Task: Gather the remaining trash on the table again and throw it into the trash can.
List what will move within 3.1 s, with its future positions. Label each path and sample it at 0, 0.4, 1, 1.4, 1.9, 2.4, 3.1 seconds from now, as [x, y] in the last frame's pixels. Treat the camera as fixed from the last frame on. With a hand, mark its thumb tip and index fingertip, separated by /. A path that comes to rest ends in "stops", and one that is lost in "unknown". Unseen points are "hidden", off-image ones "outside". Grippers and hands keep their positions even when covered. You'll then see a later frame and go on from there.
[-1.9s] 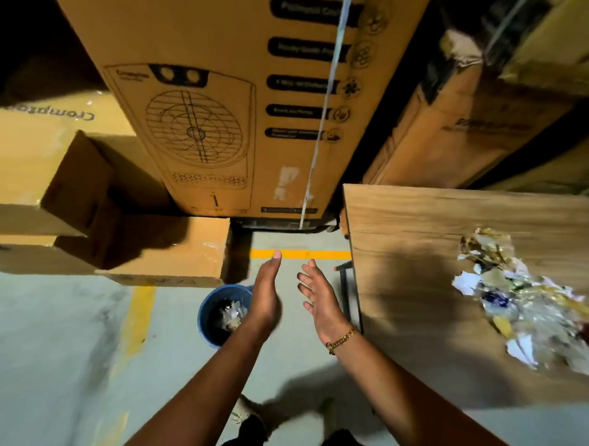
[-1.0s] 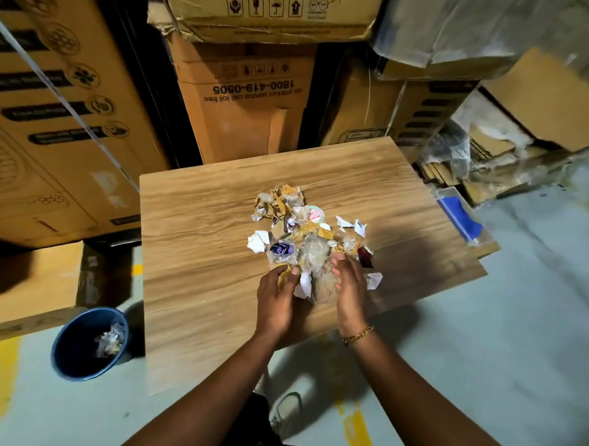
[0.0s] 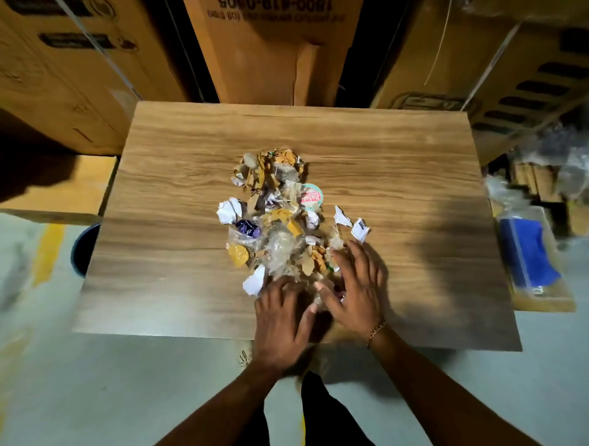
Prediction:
wad of clear plastic and paper scraps: [313, 265] [305, 264] [302, 263] [308, 260] [318, 235] [310, 217] [314, 224]
left hand: [312, 302]/[302, 284] [305, 276]/[282, 247] [295, 263]/[284, 242] [295, 257]/[283, 239] [302, 227]/[295, 216] [299, 196]/[316, 198] [308, 218]/[327, 213]
right hand: [321, 282]/[334, 251] [311, 286]/[309, 247] [305, 266]/[311, 254] [310, 260]/[319, 259] [324, 226]/[329, 237] [314, 205]/[309, 203] [316, 206]/[313, 201]

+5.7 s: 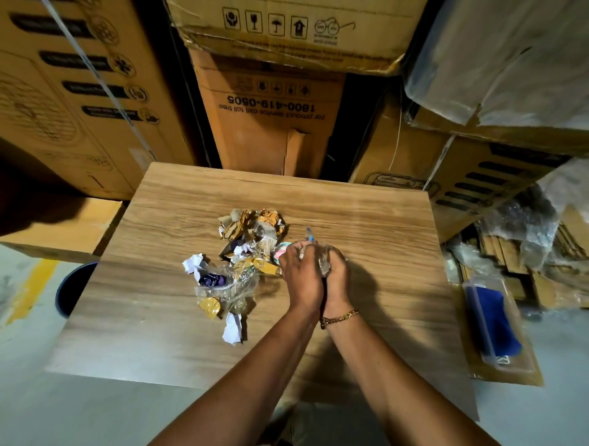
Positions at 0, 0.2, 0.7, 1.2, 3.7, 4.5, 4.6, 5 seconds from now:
wad of clear plastic and paper scraps: [320, 260] [317, 256] [304, 240] [277, 238] [92, 283] [107, 294] stops
left hand: [312, 247]/[315, 249] [314, 246]/[314, 251] [299, 225]/[293, 221] [265, 224]/[274, 223] [49, 268]/[64, 270] [22, 267]/[39, 268] [7, 260]/[26, 263] outside/[6, 233]
right hand: [331, 237]/[313, 245] [316, 248]/[316, 252] [303, 238]/[306, 237] [269, 232]/[267, 227] [66, 269]/[55, 269] [61, 259]/[68, 268] [43, 254]/[49, 259] outside

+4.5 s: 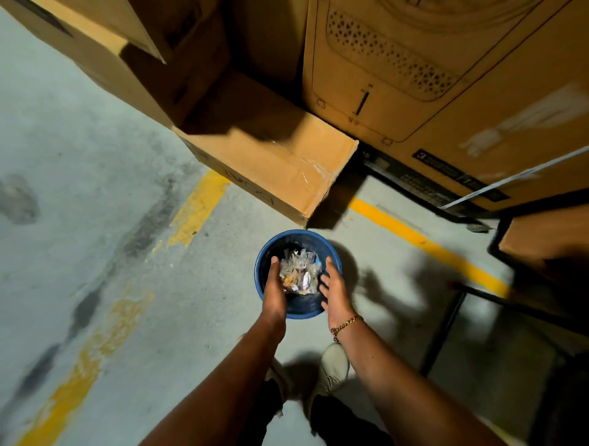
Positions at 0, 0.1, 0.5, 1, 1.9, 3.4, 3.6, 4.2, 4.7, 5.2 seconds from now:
left hand: [278, 259]/[291, 262] [282, 262]/[296, 264] [512, 373]/[487, 361] outside outside outside outside outside outside outside
right hand: [326, 260]/[318, 265] [335, 268]/[325, 266] outside/[548, 416] unknown

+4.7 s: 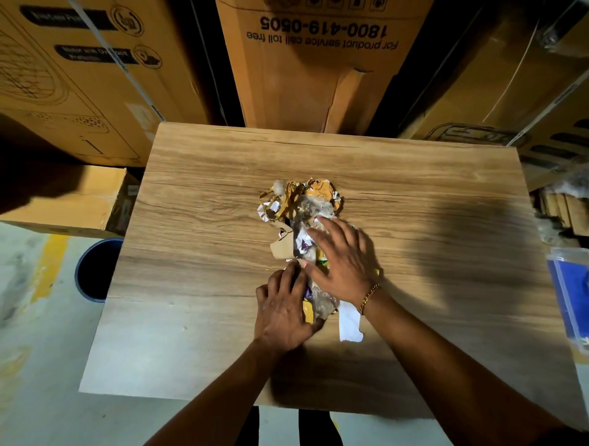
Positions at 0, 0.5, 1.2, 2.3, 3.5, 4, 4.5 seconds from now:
bunch of paper scraps with purple and yellow wrappers: [311, 276] [306, 279] [309, 289] [309, 289] [310, 287] [313, 285] [313, 291]
left hand: [326, 316]/[304, 266] [325, 306]/[289, 253] [323, 305]/[304, 266] [321, 295]/[306, 267] [320, 299]/[308, 266] [316, 295]/[306, 260] [323, 302]/[309, 263]
right hand: [305, 262]/[311, 232] [307, 274]/[312, 258] [311, 268]/[317, 258] [314, 270]/[318, 254] [311, 269]/[319, 237] [318, 264]/[325, 266] [317, 271]/[321, 270]

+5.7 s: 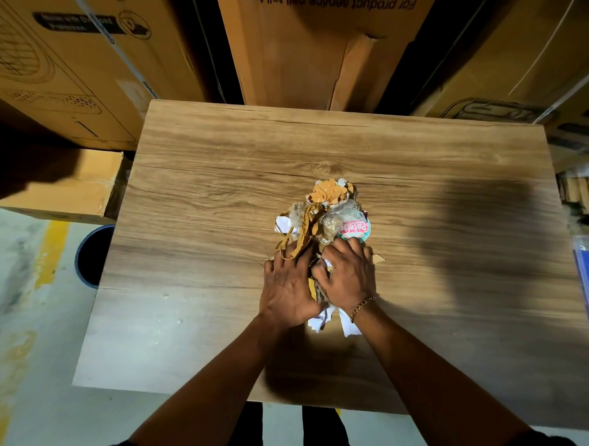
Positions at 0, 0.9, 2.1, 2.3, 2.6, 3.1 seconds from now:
bunch of paper scraps with purple and yellow wrappers: [318, 280] [352, 278] [352, 285] [351, 284] [353, 279] [357, 276]
left hand: [327, 297]/[310, 242] [358, 285]/[352, 258] [362, 273]/[369, 261] [364, 274]/[362, 253] [369, 267]/[360, 255] [372, 276]/[360, 258]
right hand: [320, 262]/[327, 262] [354, 253]/[354, 255] [347, 259]/[340, 268] [346, 262]/[339, 265] [357, 254]/[344, 256] [352, 259]/[355, 261]

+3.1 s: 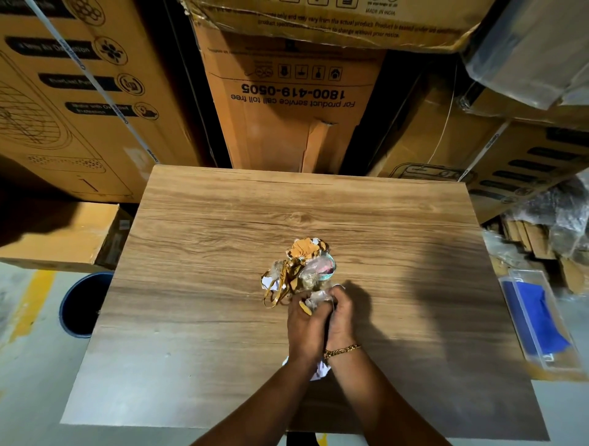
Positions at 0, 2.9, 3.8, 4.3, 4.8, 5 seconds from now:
bunch of paper scraps with purple and yellow wrappers: [320, 305] [175, 293] outside outside [53, 293] [77, 298]
left hand: [329, 303]/[322, 290] [141, 259]/[203, 253] outside outside [39, 284]/[54, 282] [52, 291]/[76, 287]
right hand: [315, 291]/[321, 294] [185, 256]/[200, 256] outside outside [52, 283]/[57, 285] [85, 284]/[93, 294]

